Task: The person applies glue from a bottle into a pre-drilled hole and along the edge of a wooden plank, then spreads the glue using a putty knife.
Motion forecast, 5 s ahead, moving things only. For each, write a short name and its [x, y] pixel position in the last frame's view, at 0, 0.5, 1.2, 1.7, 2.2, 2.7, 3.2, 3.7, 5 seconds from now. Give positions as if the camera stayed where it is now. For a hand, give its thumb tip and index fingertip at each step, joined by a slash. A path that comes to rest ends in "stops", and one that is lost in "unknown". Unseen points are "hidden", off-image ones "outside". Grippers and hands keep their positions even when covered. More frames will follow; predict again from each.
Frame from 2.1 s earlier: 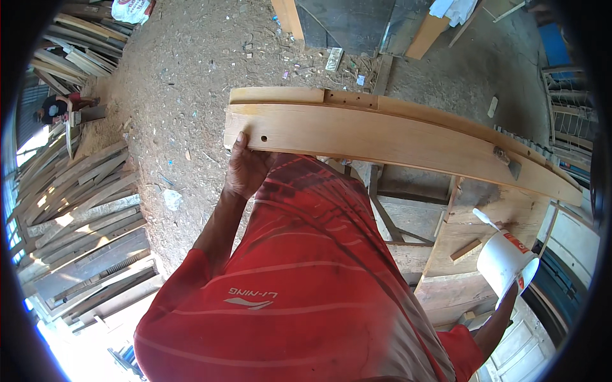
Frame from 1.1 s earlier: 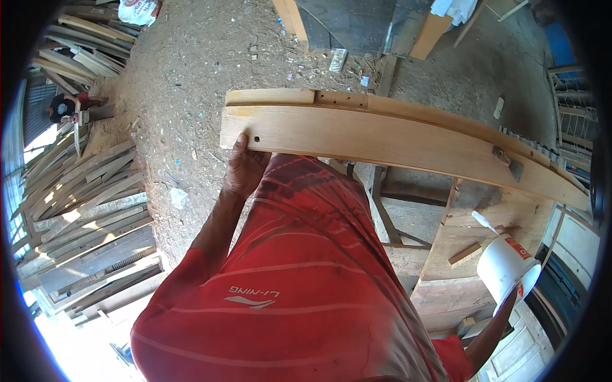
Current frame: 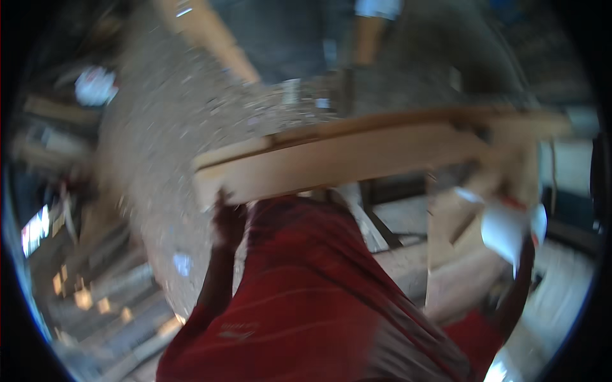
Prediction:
left hand: [218, 196]/[227, 184] [204, 186]/[213, 176] [238, 196]/[222, 182] [225, 189]/[235, 185] [224, 192]/[240, 180] [222, 190]/[236, 182] [221, 192]/[233, 183] [222, 193]/[236, 182] [222, 193]/[231, 182]
right hand: [505, 214]/[505, 208] [507, 240]/[507, 234] [508, 234]/[508, 231] [516, 214]/[518, 213] [499, 180]/[499, 178] [507, 205]/[507, 203] [509, 214]/[510, 212] [512, 208]/[512, 206] [529, 225]/[528, 222]

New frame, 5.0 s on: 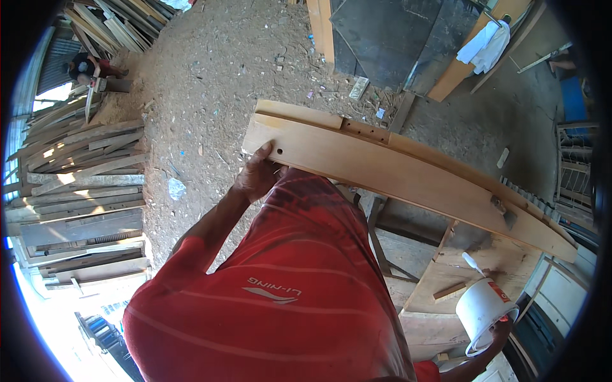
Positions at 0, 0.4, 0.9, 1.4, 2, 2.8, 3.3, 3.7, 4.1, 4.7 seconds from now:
left hand: [267, 145]/[278, 139] [268, 149]/[289, 141] [250, 130]/[294, 136] [254, 133]/[295, 133] [265, 134]/[297, 134] stops
right hand: [501, 315]/[501, 312] [516, 315]/[517, 308] [331, 174]/[335, 166] [293, 157]/[298, 152] [292, 156]/[297, 152] [294, 156]/[297, 151] [294, 156]/[296, 150] stops

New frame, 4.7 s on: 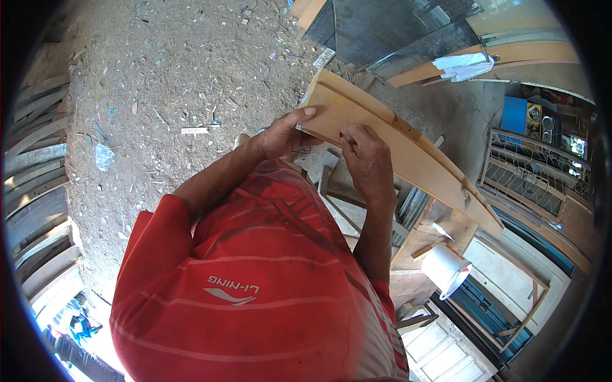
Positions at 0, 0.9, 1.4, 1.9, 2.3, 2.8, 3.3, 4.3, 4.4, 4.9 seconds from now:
right hand: [347, 139]/[347, 132] [351, 144]/[354, 133] [343, 151]/[345, 136] [347, 159]/[351, 142] [345, 157]/[351, 137] [344, 157]/[347, 134] [345, 152]/[346, 129] [344, 161]/[341, 139] stops

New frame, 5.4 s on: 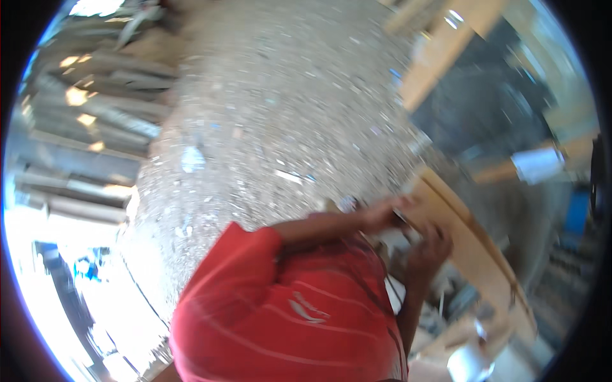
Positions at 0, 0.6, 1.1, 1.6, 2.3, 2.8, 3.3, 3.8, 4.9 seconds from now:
right hand: [424, 243]/[429, 224] [424, 239]/[433, 221] [426, 241]/[435, 223] [423, 245]/[430, 225] [421, 247]/[432, 226] [422, 243]/[429, 220] [423, 244]/[430, 225] [417, 244]/[430, 223] [492, 273]/[503, 273]

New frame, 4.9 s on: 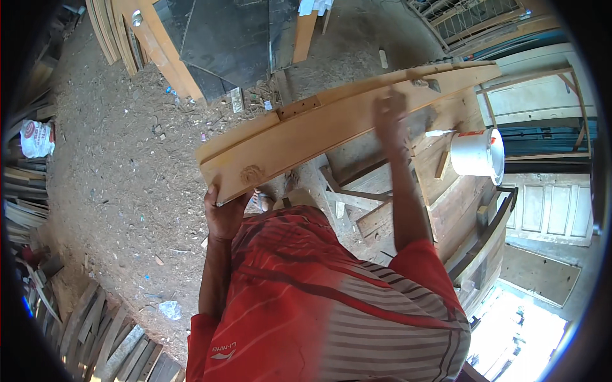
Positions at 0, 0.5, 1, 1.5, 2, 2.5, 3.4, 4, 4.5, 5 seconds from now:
metal putty knife: [427, 84] [422, 69] [399, 89] [310, 153] [278, 168] [270, 174] [266, 178] [251, 174] [361, 95] [499, 155]
left hand: [210, 184]/[230, 164] [207, 186]/[226, 169] [204, 191]/[224, 172] [213, 188]/[237, 171] [215, 185]/[240, 168] [216, 183]/[241, 167] [255, 196]/[238, 165] [239, 193]/[208, 164] [228, 191]/[209, 174] [198, 173]/[218, 159]
right hand: [375, 102]/[384, 89] [408, 78]/[411, 76] [398, 107]/[404, 99] [341, 161]/[334, 149] [311, 173]/[296, 161] [304, 182]/[290, 168] [300, 188]/[286, 174] [287, 188]/[277, 171] [378, 127]/[378, 109] [499, 171]/[501, 167]

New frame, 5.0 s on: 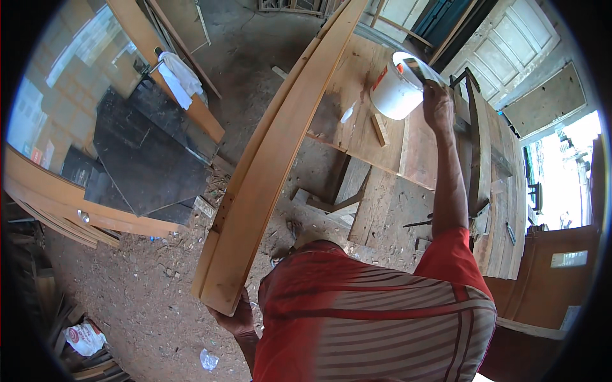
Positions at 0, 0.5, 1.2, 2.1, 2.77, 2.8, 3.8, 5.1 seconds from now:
metal putty knife: [416, 71] [414, 95] [411, 119] [399, 140] hidden hidden [369, 208] [369, 208]
small white glue bottle: [347, 114] [347, 114] [347, 114] [347, 114] [354, 104] [355, 103] [253, 273] [246, 280]
left hand: [205, 301]/[211, 281] [211, 305]/[215, 283] [212, 308]/[222, 284] [214, 319]/[213, 299] [213, 307]/[219, 286] [214, 309]/[219, 288] [215, 305]/[220, 282] [215, 301]/[219, 280]
right hand: [426, 86]/[426, 80] [433, 83]/[437, 80] [408, 133]/[413, 127] [402, 145]/[409, 134] [358, 107]/[359, 105] [352, 108]/[356, 105] [268, 266]/[265, 257] [257, 267]/[258, 261]

